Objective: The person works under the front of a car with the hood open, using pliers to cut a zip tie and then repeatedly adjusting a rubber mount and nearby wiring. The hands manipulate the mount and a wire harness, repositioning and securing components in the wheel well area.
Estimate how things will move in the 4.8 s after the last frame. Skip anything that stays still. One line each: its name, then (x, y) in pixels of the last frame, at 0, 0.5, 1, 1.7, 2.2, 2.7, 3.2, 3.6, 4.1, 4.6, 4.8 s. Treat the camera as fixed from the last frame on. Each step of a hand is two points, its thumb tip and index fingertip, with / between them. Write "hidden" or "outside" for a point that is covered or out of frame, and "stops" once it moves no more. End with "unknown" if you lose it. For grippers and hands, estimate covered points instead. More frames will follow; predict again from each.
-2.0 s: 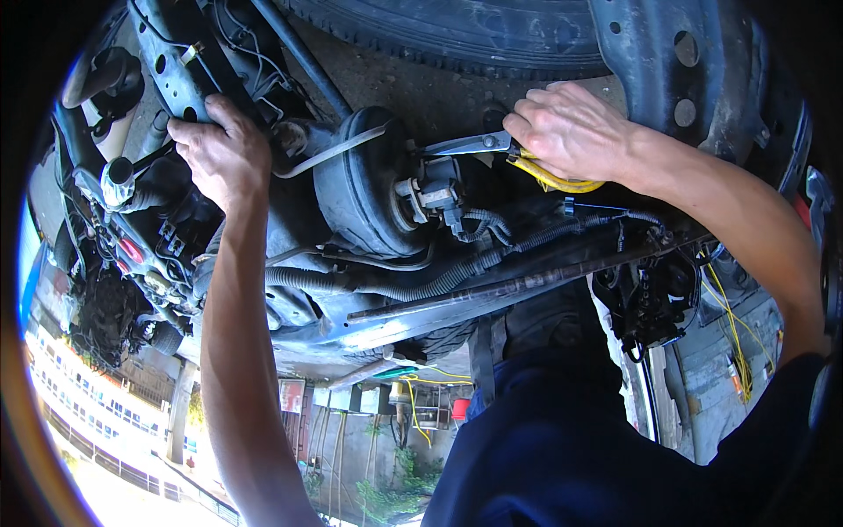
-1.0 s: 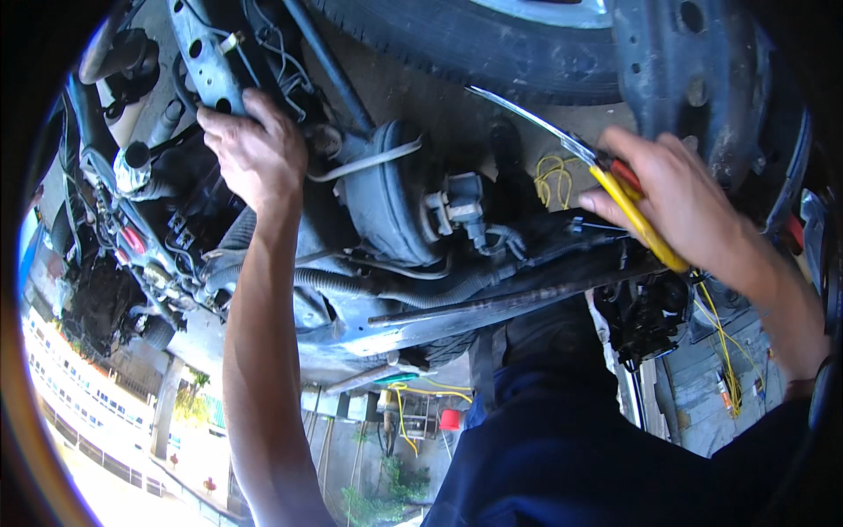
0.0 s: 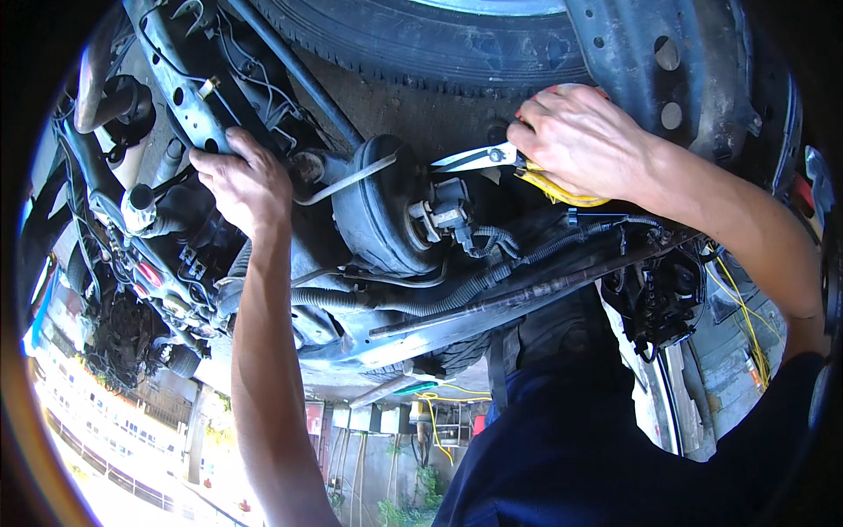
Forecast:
scissors with yellow and red handles: (519, 158) (507, 159) (509, 159) (543, 145) (696, 139) (666, 76) (665, 49) (673, 45) (685, 36) stops
right hand: (543, 152)/(536, 130) (530, 148)/(517, 127) (538, 152)/(523, 130) (568, 135)/(559, 115) (662, 157)/(671, 143) (652, 91)/(682, 78) (674, 86)/(690, 43) (686, 80)/(706, 52) (453, 162)/(442, 155) (424, 153)/(426, 147) (470, 134)/(474, 123)

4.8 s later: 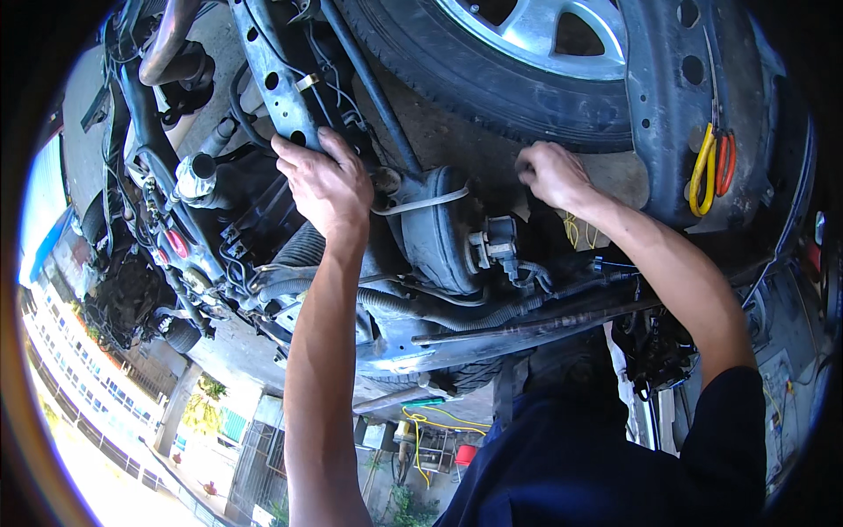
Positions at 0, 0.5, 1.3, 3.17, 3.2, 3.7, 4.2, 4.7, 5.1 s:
long rusty metal rod: (586, 316) (586, 316) (586, 316) (680, 282) (678, 280) (675, 288) (617, 328) stops
left hand: (324, 128)/(273, 138) (323, 129)/(273, 138) (323, 128)/(270, 139) (549, 320)/(524, 315) (550, 317)/(525, 311) (544, 328)/(534, 311) (353, 235)/(325, 213) (317, 129)/(263, 130) (320, 128)/(266, 131)
right hand: (519, 177)/(524, 167) (472, 196)/(479, 200) (476, 193)/(476, 193) (709, 273)/(715, 254) (709, 271)/(715, 254) (703, 284)/(711, 259) (530, 217)/(530, 210) (463, 199)/(474, 203) (482, 196)/(479, 201)

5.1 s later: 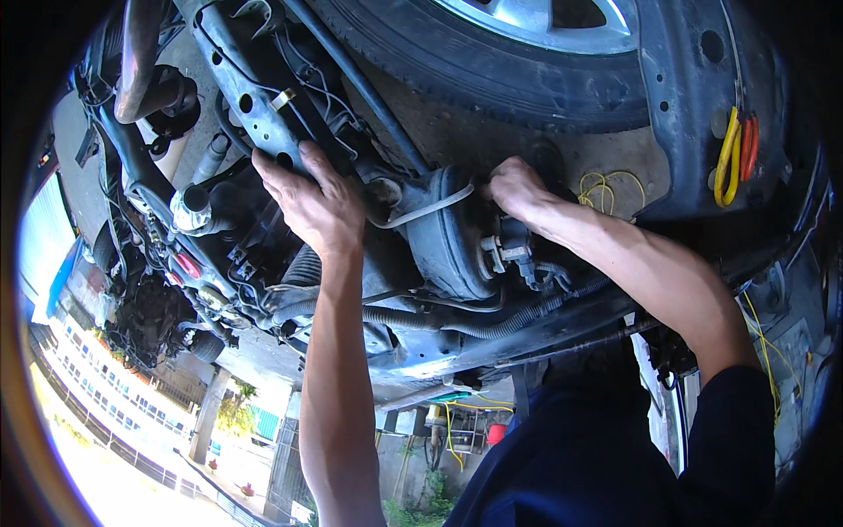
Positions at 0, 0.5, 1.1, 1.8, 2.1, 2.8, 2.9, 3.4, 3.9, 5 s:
small black rubber hose piece: (482, 192) (483, 185) (485, 184) (621, 210) hidden hidden hidden hidden hidden hidden
left hand: (307, 143)/(252, 152) (307, 142)/(253, 153) (307, 139)/(257, 149) (298, 138)/(247, 148) (289, 134)/(241, 144) (268, 128)/(236, 135) (270, 196)/(234, 169) outside outside (475, 518)/(453, 508)
right hand: (492, 188)/(488, 192) (484, 184)/(486, 192) (494, 186)/(489, 190) (616, 217)/(616, 206) (619, 220)/(612, 215) (631, 175)/(623, 165) (627, 173)/(623, 161) (632, 165)/(636, 155) (635, 165)/(639, 155) (632, 171)/(631, 158)

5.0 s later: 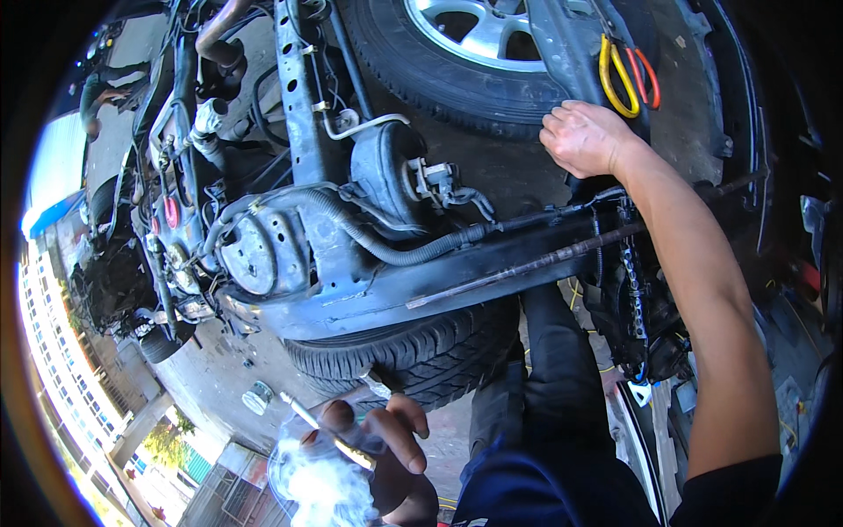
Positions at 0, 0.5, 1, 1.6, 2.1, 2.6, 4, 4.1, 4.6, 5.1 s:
small black rubber hose piece: hidden hidden hidden hidden hidden hidden (255, 215) (258, 214) (248, 220) (284, 192)
left hand: (331, 494)/(291, 432) outside outside (328, 352)/(302, 328) (253, 283)/(245, 284) (262, 283)/(257, 282) (263, 281)/(255, 281) unknown
right hand: (561, 148)/(561, 139) (557, 147)/(562, 141) (559, 147)/(563, 139) (561, 147)/(563, 138) (568, 142)/(573, 136) (260, 227)/(239, 212) (252, 218)/(267, 220) (256, 219)/(266, 218) (251, 219)/(247, 211) (288, 205)/(276, 187)

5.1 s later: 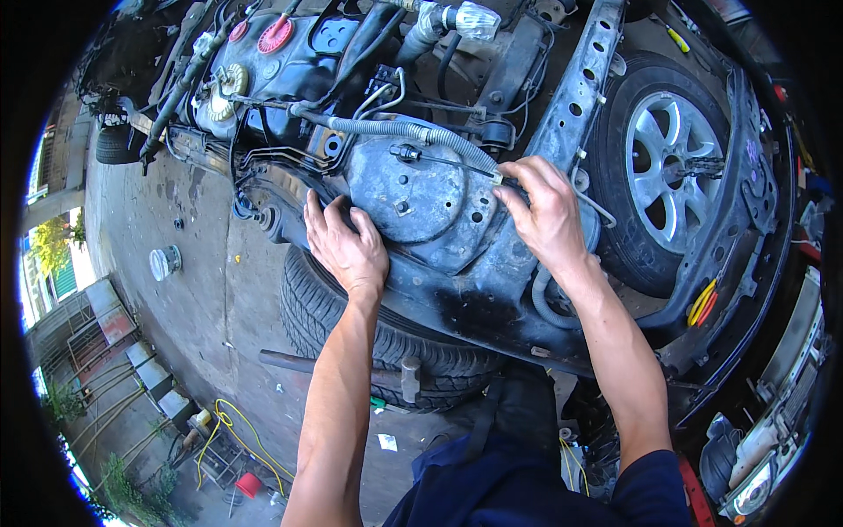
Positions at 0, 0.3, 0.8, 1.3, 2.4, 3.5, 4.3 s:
small black rubber hose piece: (508, 182) (454, 164) (430, 158) (434, 160) (435, 157) (444, 154) (443, 155)
right hand: (500, 193)/(505, 170) (451, 172)/(456, 154) (428, 169)/(432, 148) (438, 167)/(438, 149) (431, 159)/(441, 170) (443, 165)/(458, 164) (440, 165)/(453, 156)

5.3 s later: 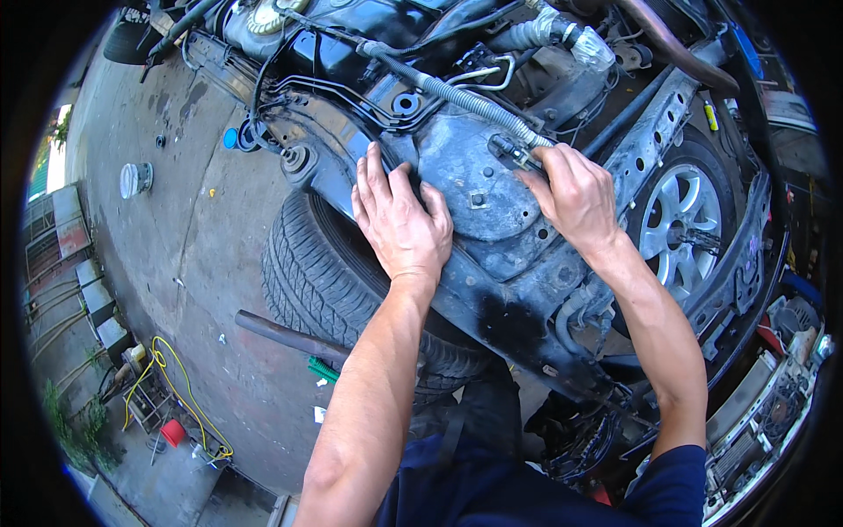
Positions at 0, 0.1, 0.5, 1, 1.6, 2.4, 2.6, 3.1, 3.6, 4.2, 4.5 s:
small black rubber hose piece: (529, 161) (528, 161) (526, 158) (525, 160) (520, 160) hidden hidden hidden (572, 269) stops
left hand: (426, 186)/(404, 168) (425, 187)/(405, 168) (425, 187)/(405, 167) (424, 189)/(403, 168) (417, 186)/(398, 167) (371, 168)/(353, 154) (358, 167)/(340, 153) (348, 169)/(335, 158) (349, 171)/(337, 158) (351, 169)/(336, 157) (342, 167)/(330, 152)
right hand: (525, 174)/(538, 152) (526, 173)/(536, 157) (524, 170)/(535, 158) (524, 170)/(532, 159) (513, 167)/(526, 158) (588, 266)/(577, 272) (572, 267)/(559, 267) (566, 267)/(558, 274) stops

